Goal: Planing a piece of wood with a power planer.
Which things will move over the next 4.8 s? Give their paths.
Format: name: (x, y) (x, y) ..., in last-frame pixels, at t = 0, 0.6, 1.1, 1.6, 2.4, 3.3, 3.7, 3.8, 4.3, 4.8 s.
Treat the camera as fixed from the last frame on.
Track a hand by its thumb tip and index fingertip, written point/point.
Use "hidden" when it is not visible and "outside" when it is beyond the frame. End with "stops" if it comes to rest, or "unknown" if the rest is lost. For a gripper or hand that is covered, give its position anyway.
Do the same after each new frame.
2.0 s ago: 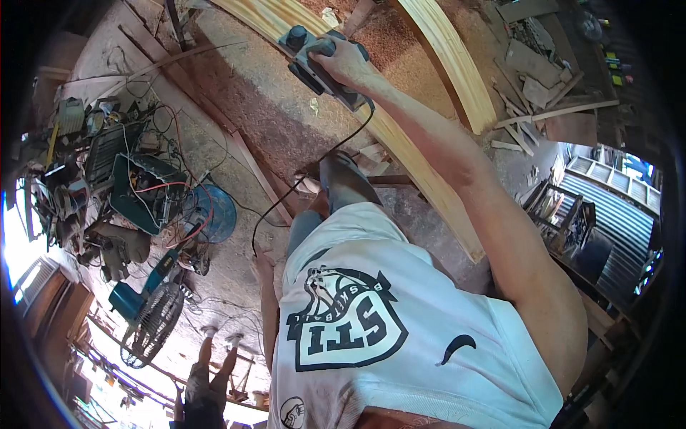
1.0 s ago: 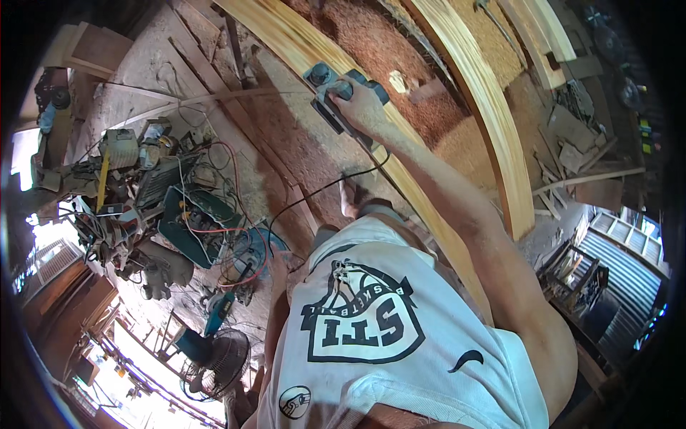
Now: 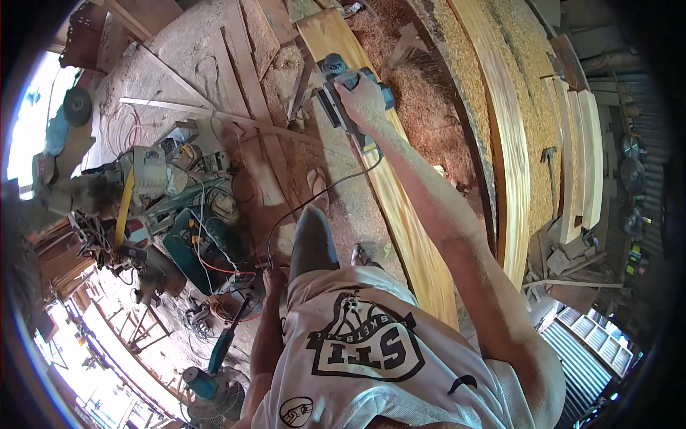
teal electric power planer: (350, 99) (323, 32) (406, 184) (450, 348) (447, 344) (458, 391) (460, 384) (461, 383) (458, 368) (452, 347)
black power cord: (319, 193) (292, 146) (340, 239) (383, 318) (371, 347) (424, 391) (418, 382) (416, 380) (413, 370) (398, 356)
left hand: (279, 271)/(272, 253) (252, 227)/(265, 241) (253, 283)/(248, 283) (309, 302)/(307, 295) (323, 381)/(322, 377) (405, 399)/(398, 398) (387, 403)/(384, 401) (384, 403)/(380, 402) (380, 398)/(378, 396) (359, 391)/(362, 388)
right hand: (338, 84)/(348, 78) (290, 11)/(307, 10) (403, 171)/(417, 158) (455, 343)/(463, 332) (443, 343)/(448, 333) (454, 398)/(461, 391) (457, 388)/(464, 381) (458, 386)/(464, 379) (457, 370)/(464, 360) (454, 347)/(462, 335)

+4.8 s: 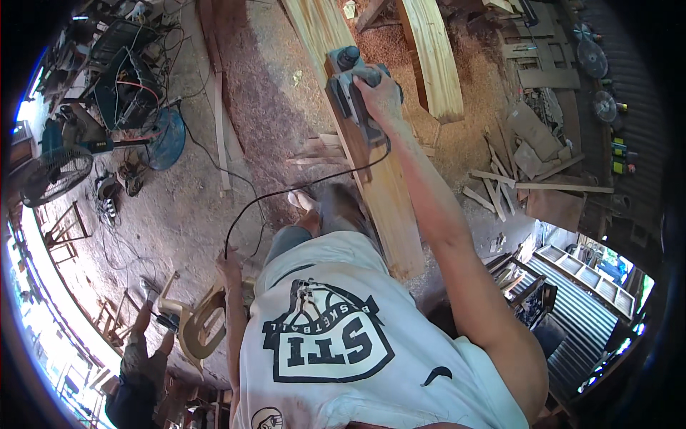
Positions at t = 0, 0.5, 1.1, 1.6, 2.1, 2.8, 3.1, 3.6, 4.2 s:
teal electric power planer: (360, 92) (338, 26) outside outside outside outside outside (328, 12) (344, 105)
black power cord: (297, 187) (279, 144) (265, 93) (251, 33) outside outside outside (248, 55) (256, 138)
left hand: (231, 243)/(239, 245) (216, 213)/(221, 214) (192, 140)/(196, 149) (188, 74)/(191, 82) (183, 25)/(189, 38) outside/(177, 6) (155, 22)/(157, 31) (180, 34)/(186, 32) (169, 137)/(175, 132)
right hand: (359, 79)/(371, 68) (334, 9)/(341, 7) outside outside outside unknown

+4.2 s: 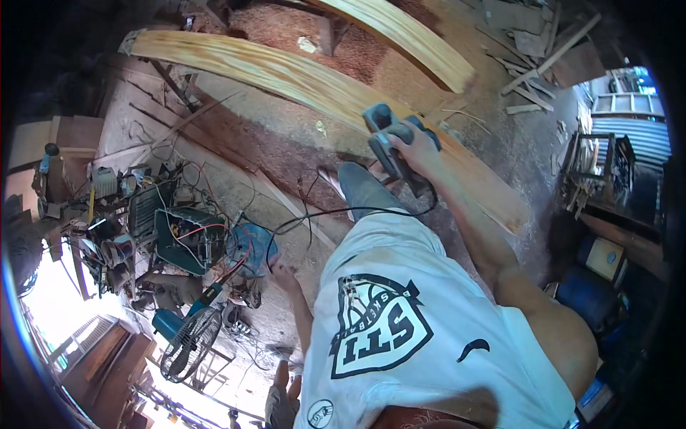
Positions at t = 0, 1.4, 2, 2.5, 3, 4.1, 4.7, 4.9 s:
teal electric power planer: (398, 145) (517, 206) (435, 135) (361, 92) (308, 71) (196, 40) (162, 36) (150, 40)
black power cord: (343, 210) (469, 250) (419, 223) (377, 207) (340, 181) (226, 113) (187, 106) (179, 102)
left hand: (277, 261)/(277, 254) (425, 288)/(423, 284) (403, 302)/(407, 302) (363, 294)/(370, 290) (319, 275)/(325, 273) (189, 186)/(198, 187) (156, 167)/(164, 176) (146, 165)/(157, 172)
right hand: (391, 137)/(402, 124) (521, 217)/(520, 198) (431, 132)/(428, 114) (350, 83)/(347, 71) (295, 62)/(297, 58) (188, 38)/(194, 33) (155, 35)/(159, 33) (144, 39)/(147, 37)

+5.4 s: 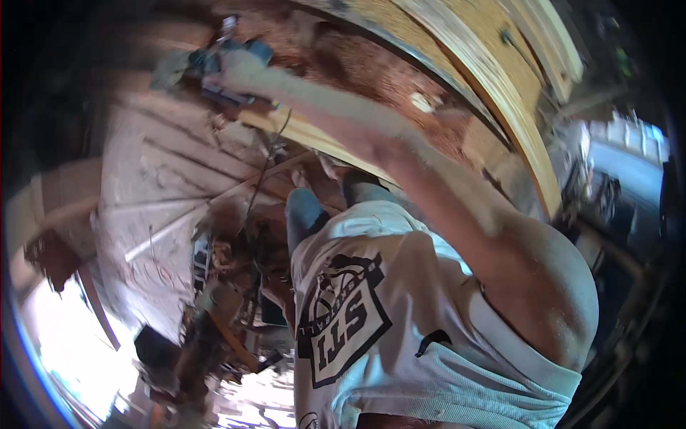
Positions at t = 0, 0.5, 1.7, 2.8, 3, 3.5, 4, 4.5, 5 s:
teal electric power planer: (230, 75) (434, 251) (492, 315) (543, 287) (546, 270) (532, 253) (516, 248) stops
black power cord: (265, 166) (256, 213) (424, 236) (496, 253) (501, 247) stops
left hand: (269, 268)/(271, 264) (250, 216)/(247, 203) (484, 217)/(492, 200) (525, 249)/(531, 236) (526, 249)/(530, 238) (506, 286)/(505, 280) (523, 237)/(511, 231) unknown
right hand: (202, 91)/(218, 77) (430, 240)/(441, 227) (495, 314)/(495, 315) (547, 285)/(548, 280) (549, 268)/(551, 261) (532, 250)/(533, 244) (518, 247)/(516, 242) (518, 247)/(519, 242) (523, 247)/(523, 242)

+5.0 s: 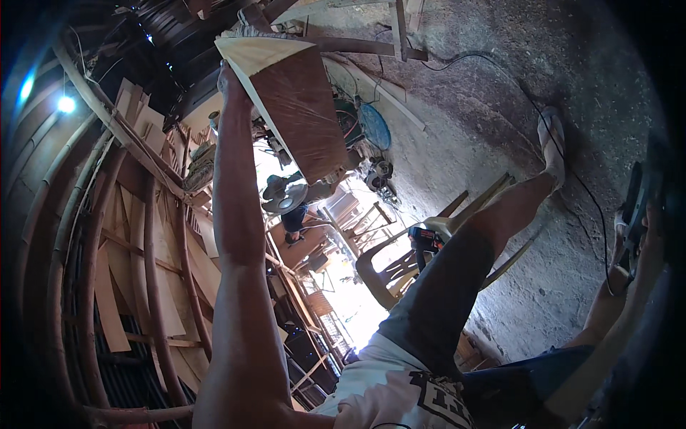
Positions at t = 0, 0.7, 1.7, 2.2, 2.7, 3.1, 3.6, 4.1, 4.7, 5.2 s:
teal electric power planer: (641, 212) (646, 208) (624, 209) (616, 218) (591, 237) (592, 237) (604, 221) (401, 332) (257, 138) (243, 73)
black power cord: (531, 99) (531, 99) (531, 99) (531, 99) (531, 99) (531, 99) (531, 99) (591, 336) (492, 228) (401, 135)

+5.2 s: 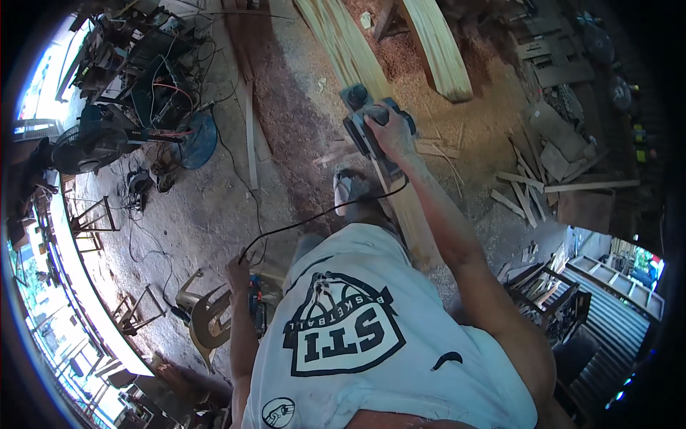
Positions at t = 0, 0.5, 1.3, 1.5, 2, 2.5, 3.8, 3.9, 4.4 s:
teal electric power planer: (375, 130) (334, 37) outside outside outside outside outside outside (380, 98)
black power cord: (316, 217) (302, 155) (266, 50) (260, 29) (204, 101) (264, 53) (254, 43) (265, 69) (286, 102)
left hand: (246, 253)/(245, 256) (242, 219)/(242, 224) (206, 119)/(208, 124) (204, 99)/(211, 108) (191, 121)/(192, 138) (215, 81)/(220, 96) (191, 90)/(193, 94) (196, 94)/(196, 103) (215, 72)/(221, 75)
right hand: (368, 120)/(378, 105) (325, 27)/(335, 21) outside outside outside outside outside outside (379, 92)/(393, 90)

